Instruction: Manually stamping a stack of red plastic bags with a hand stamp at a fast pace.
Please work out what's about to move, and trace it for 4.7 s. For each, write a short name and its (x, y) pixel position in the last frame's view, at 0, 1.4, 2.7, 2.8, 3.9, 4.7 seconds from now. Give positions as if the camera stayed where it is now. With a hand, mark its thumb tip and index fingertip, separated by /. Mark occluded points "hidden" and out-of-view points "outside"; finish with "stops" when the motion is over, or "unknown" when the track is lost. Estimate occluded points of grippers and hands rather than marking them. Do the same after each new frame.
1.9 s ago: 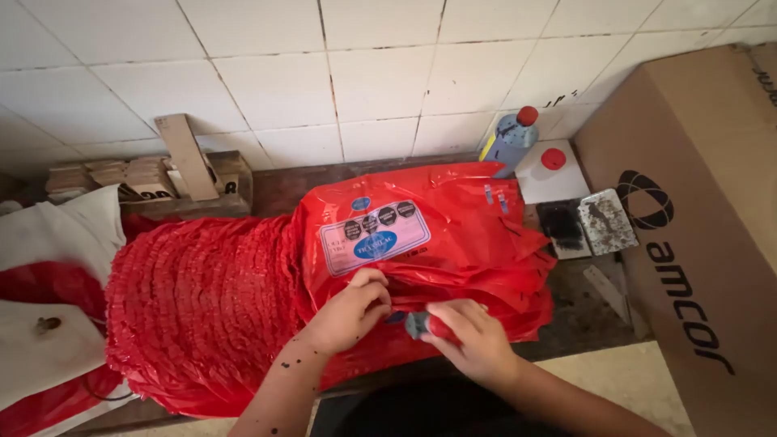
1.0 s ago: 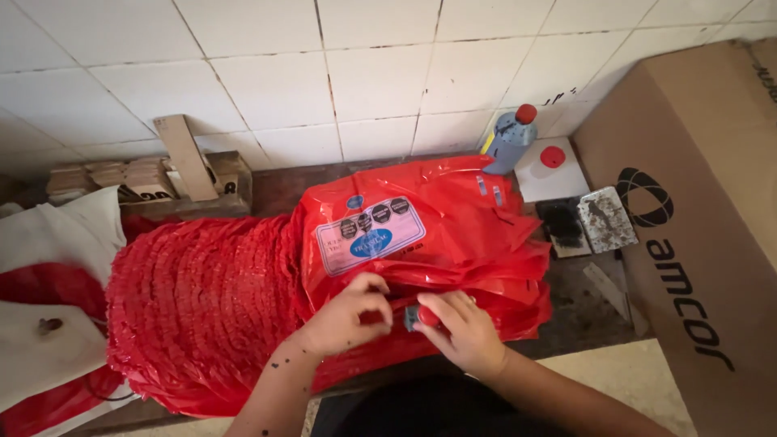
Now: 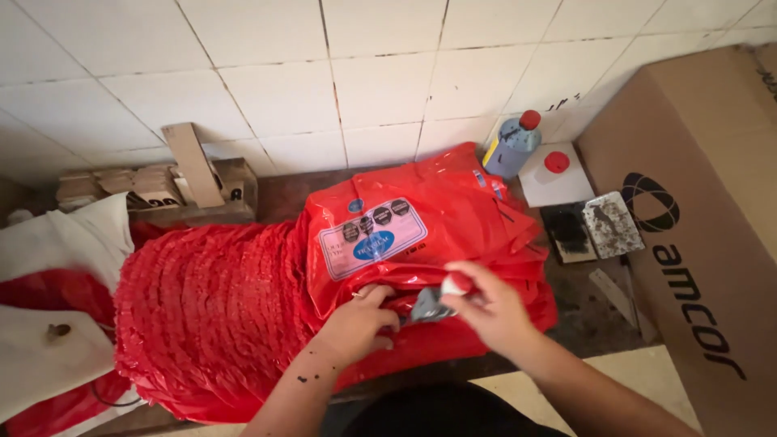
hand stamp with red and white knob: (442, 297) (423, 328) (582, 209) (578, 211) (436, 313) (444, 291)
left hand: (386, 345)/(393, 332) (385, 309)/(385, 313) (387, 353)/(388, 332) (386, 353)/(387, 333) (384, 317)/(377, 317) (367, 323)/(380, 328)
right hand: (445, 303)/(447, 270) (418, 335)/(424, 311) (587, 208)/(599, 187) (584, 209)/(596, 185) (445, 313)/(443, 281) (454, 290)/(456, 259)

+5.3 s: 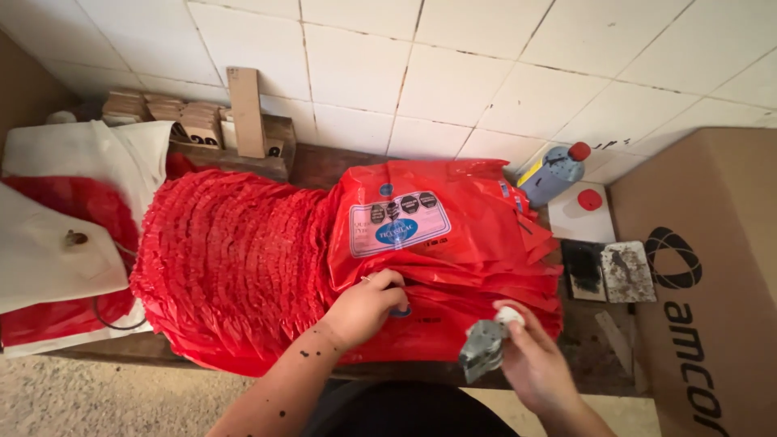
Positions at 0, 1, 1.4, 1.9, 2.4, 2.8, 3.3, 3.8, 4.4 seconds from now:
hand stamp with red and white knob: (490, 341) (481, 328) (436, 316) (477, 329) (467, 297) (454, 333) (483, 288) (436, 314) (639, 247)
left hand: (386, 309)/(402, 308) (407, 311)/(401, 310) (394, 321)/(406, 323) (402, 308)/(397, 312) (386, 342)/(398, 325) (396, 287)/(396, 295) (396, 325)/(398, 320) (403, 314)/(402, 299) (408, 310)/(404, 301)
right hand: (512, 323)/(497, 305) (501, 329)/(500, 295) (432, 325)/(440, 300) (489, 335)/(497, 303) (476, 302)/(487, 272) (459, 344)/(467, 315) (496, 287)/(506, 256) (430, 323)/(443, 297) (649, 251)/(671, 229)

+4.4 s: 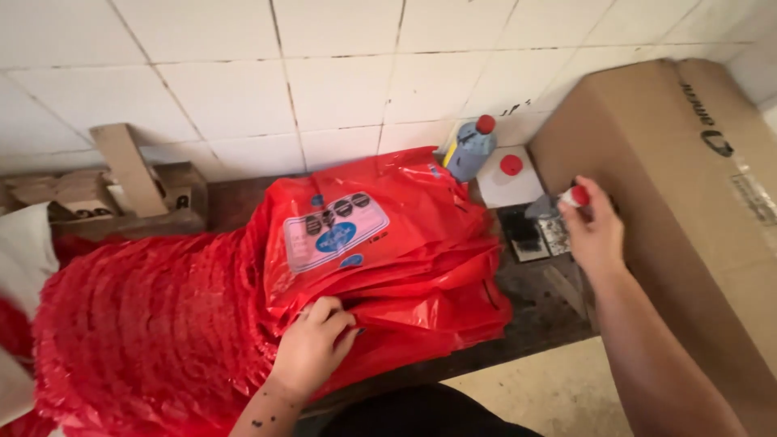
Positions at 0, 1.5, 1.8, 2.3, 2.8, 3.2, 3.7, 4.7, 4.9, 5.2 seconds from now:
hand stamp with red and white knob: (556, 204) (416, 339) (418, 310) (385, 325) (408, 301) (435, 309) (435, 316) (382, 319) (423, 298) (377, 346)
left hand: (357, 329)/(351, 322) (342, 336)/(340, 339) (364, 364)/(348, 323) (322, 341)/(342, 345) (346, 359)/(347, 341) (336, 331)/(349, 327) (346, 360)/(357, 327) (344, 362)/(350, 343) (346, 340)/(347, 335) (334, 315)/(335, 319)
right hand: (564, 205)/(578, 180) (433, 310)/(416, 306) (437, 285)/(420, 276) (388, 338)/(387, 303) (418, 303)/(421, 270) (450, 308)/(451, 277) (451, 314)/(453, 285) (379, 324)/(381, 290) (435, 295)/(439, 259) (377, 358)/(377, 329)

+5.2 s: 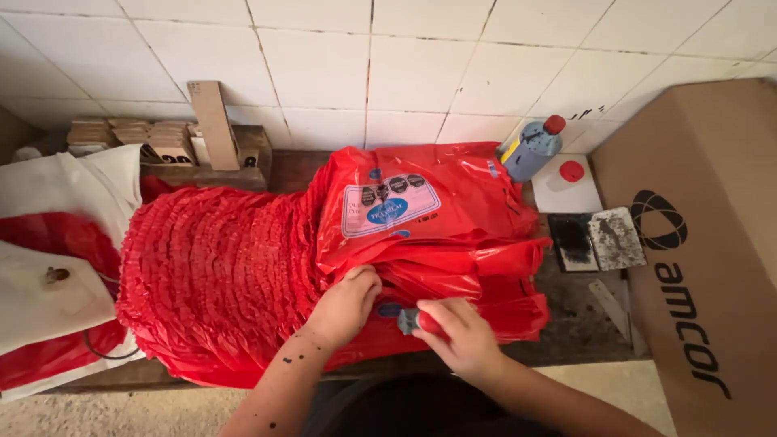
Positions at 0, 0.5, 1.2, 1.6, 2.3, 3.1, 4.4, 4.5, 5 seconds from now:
hand stamp with red and white knob: (419, 320) (474, 285) (472, 269) (417, 319) (618, 212) (616, 209) (442, 327) (429, 324) (466, 285)
left hand: (378, 286)/(378, 290) (385, 317)/(385, 318) (386, 314)/(388, 308) (380, 283)/(379, 292) (358, 318)/(371, 323) (383, 317)/(385, 320) (373, 298)/(372, 304) (369, 293)/(370, 297) (381, 314)/(380, 314)
right hand: (417, 332)/(422, 304) (487, 289)/(491, 254) (481, 268)/(489, 234) (414, 329)/(422, 305) (625, 213)/(642, 188) (627, 210)/(646, 190) (449, 334)/(454, 300) (427, 338)/(435, 306) (478, 285)/(482, 252)

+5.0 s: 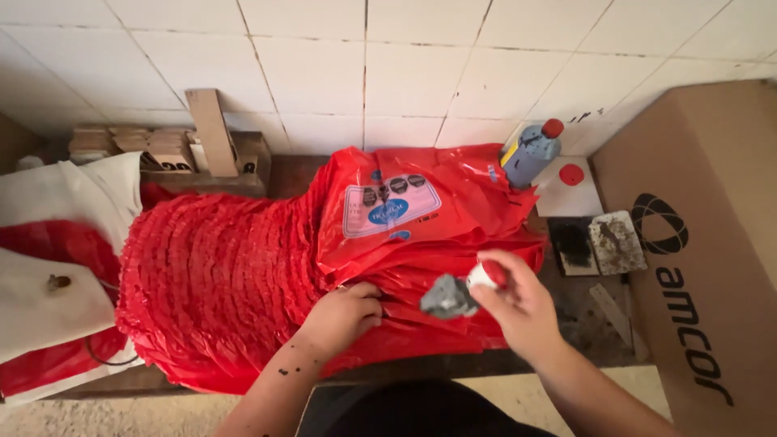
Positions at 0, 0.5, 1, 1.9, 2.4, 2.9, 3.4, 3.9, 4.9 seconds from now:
hand stamp with red and white knob: (463, 290) (412, 298) (437, 315) (450, 309) (419, 296) (617, 217) (594, 219) (554, 253) (449, 305)
left hand: (379, 319)/(378, 319) (374, 330)/(379, 323) (382, 308)/(381, 305) (376, 311)/(377, 313) (369, 313)/(374, 299) (376, 308)/(374, 302) (361, 317)/(376, 324) (376, 321)/(374, 320) (367, 326)/(365, 326)
right hand: (474, 291)/(479, 257) (408, 305)/(409, 275) (439, 320)/(446, 285) (460, 310)/(464, 276) (419, 297)/(422, 268) (626, 221)/(647, 193) (602, 219)/(613, 196) (578, 253)/(595, 224) (464, 308)/(468, 272)

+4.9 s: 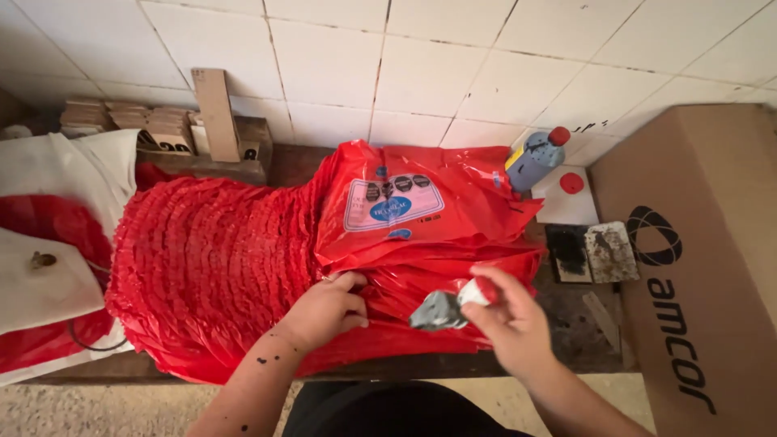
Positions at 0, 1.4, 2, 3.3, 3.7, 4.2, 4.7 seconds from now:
hand stamp with red and white knob: (453, 305) (449, 309) (409, 322) (423, 314) (394, 294) (603, 217) (593, 229)
left hand: (365, 322)/(363, 322) (357, 327)/(360, 308) (363, 289)/(361, 294) (362, 296)/(361, 299) (356, 311)/(358, 314) (359, 318)/(357, 317) (365, 304)/(361, 308)
right hand: (468, 309)/(474, 273) (457, 315)/(464, 280) (412, 336)/(419, 303) (426, 323)/(433, 288) (390, 295)/(396, 265) (608, 219)/(628, 196) (600, 229)/(610, 209)

